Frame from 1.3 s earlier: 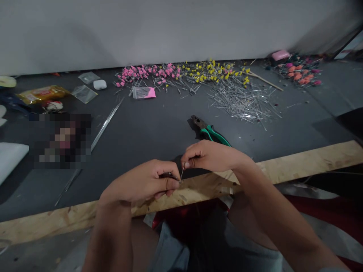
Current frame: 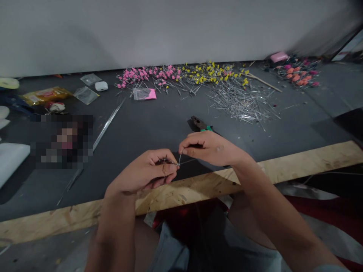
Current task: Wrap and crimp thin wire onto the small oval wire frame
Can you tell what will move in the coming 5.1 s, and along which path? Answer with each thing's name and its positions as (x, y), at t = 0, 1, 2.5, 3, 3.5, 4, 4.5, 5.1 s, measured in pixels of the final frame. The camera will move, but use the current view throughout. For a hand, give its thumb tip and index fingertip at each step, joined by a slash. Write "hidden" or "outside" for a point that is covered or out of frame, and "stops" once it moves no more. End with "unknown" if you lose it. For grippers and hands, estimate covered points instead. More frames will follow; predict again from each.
small oval wire frame with thin wire attached: (173, 163) (174, 147) (172, 143) (168, 145) (174, 152) (171, 145) (177, 149) (177, 152)
left hand: (179, 167)/(173, 172) (175, 149)/(177, 148) (174, 144)/(175, 143) (177, 143)/(174, 148) (179, 154)/(178, 158) (181, 146)/(178, 146) (176, 151)/(185, 147) (180, 152)/(185, 152)
right hand: (186, 151)/(179, 156) (177, 150)/(176, 141) (180, 137)/(178, 140) (178, 142)/(175, 141) (185, 150)/(181, 149) (180, 139)/(181, 146) (179, 144)/(176, 138) (179, 146)/(183, 153)

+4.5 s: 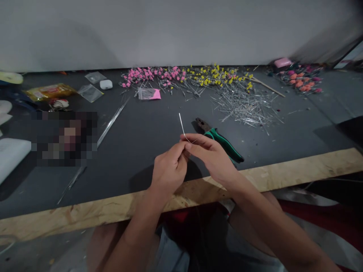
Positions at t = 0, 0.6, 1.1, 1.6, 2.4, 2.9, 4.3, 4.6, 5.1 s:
small oval wire frame with thin wire attached: (183, 150) (184, 153) (180, 150) (177, 149) (177, 147) (178, 161) (172, 152) (175, 151) (174, 154)
left hand: (182, 152)/(191, 148) (186, 153)/(191, 153) (180, 150)/(185, 147) (178, 149)/(180, 143) (182, 147)/(181, 146) (187, 161)/(184, 164) (183, 151)/(183, 152) (180, 152)/(183, 151) (181, 151)/(178, 155)
right hand: (186, 145)/(183, 138) (188, 147)/(190, 154) (187, 149)/(185, 142) (186, 152)/(184, 141) (185, 151)/(182, 144) (188, 163)/(184, 162) (192, 153)/(180, 150) (183, 152)/(182, 147) (184, 153)/(180, 149)

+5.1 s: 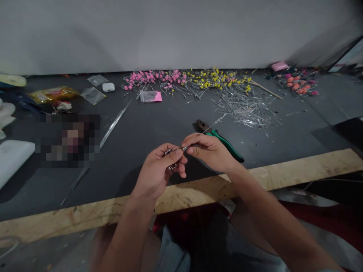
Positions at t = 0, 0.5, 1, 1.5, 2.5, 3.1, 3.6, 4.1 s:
left hand: (184, 151)/(181, 156) (187, 150)/(186, 151) (187, 154)/(188, 150) (190, 154)/(188, 155) (182, 151)/(180, 151) (187, 155)/(178, 157) (189, 151)/(183, 153) (184, 153)/(186, 155)
right hand: (187, 153)/(183, 150) (187, 147)/(190, 147) (188, 147)/(185, 148) (191, 150)/(189, 149) (184, 152)/(184, 148) (189, 152)/(181, 154) (189, 148)/(184, 147) (188, 146)/(187, 144)

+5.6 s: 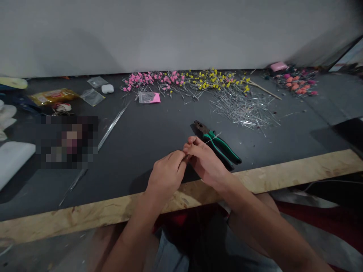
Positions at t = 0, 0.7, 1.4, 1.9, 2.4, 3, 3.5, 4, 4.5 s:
small oval wire frame with thin wire attached: (185, 157) (174, 152) (174, 153) (179, 153) (176, 154) (173, 155) (175, 158) (175, 154) (176, 153)
left hand: (183, 157)/(184, 163) (182, 151)/(179, 155) (184, 153)/(180, 157) (177, 155)/(180, 158) (182, 153)/(183, 156) (181, 154)/(182, 157) (185, 157)/(178, 163) (183, 152)/(182, 156) (179, 154)/(181, 156)
right hand: (185, 150)/(192, 144) (184, 151)/(179, 151) (184, 150)/(179, 150) (180, 146)/(180, 148) (182, 146)/(179, 148) (181, 157)/(182, 152) (184, 155)/(181, 155) (182, 149)/(185, 147) (182, 149)/(183, 137)

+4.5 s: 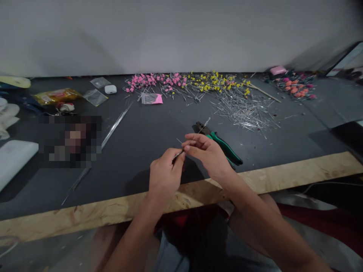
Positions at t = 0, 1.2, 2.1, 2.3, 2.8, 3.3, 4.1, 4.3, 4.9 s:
small oval wire frame with thin wire attached: (179, 153) (174, 152) (174, 154) (175, 154) (178, 154) (177, 158) (176, 153) (175, 155) (188, 173)
left hand: (183, 154)/(184, 156) (181, 151)/(180, 155) (183, 153)/(180, 156) (180, 154)/(181, 158) (181, 155)/(182, 159) (186, 154)/(179, 160) (183, 152)/(182, 156) (186, 154)/(183, 159) (199, 178)/(192, 179)
right hand: (185, 149)/(186, 138) (184, 151)/(187, 139) (183, 150)/(180, 149) (182, 150)/(181, 151) (182, 149)/(185, 144) (187, 151)/(190, 138) (186, 152)/(185, 139) (190, 149)/(188, 138) (202, 179)/(203, 173)

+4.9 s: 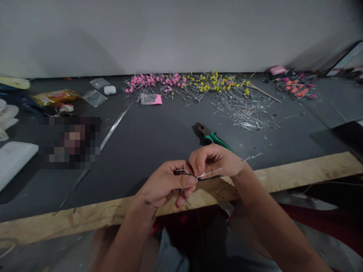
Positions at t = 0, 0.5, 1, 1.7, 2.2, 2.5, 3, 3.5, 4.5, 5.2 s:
small oval wire frame with thin wire attached: (187, 175) (180, 153) (184, 155) (186, 160) (179, 160) (176, 156) (178, 163) (188, 174) (183, 154) (181, 157)
left hand: (198, 180)/(191, 181) (189, 153)/(186, 156) (191, 155)/(191, 154) (189, 148)/(188, 159) (185, 157)/(186, 160) (181, 154)/(182, 156) (182, 150)/(178, 162) (195, 165)/(190, 173) (187, 153)/(189, 152) (190, 151)/(187, 158)
right hand: (201, 181)/(202, 175) (189, 149)/(186, 148) (193, 147)/(194, 145) (195, 149)/(200, 145) (187, 159)/(195, 140) (186, 154)/(189, 137) (192, 155)/(195, 137) (202, 176)/(195, 170) (192, 146)/(188, 142) (192, 148)/(189, 151)

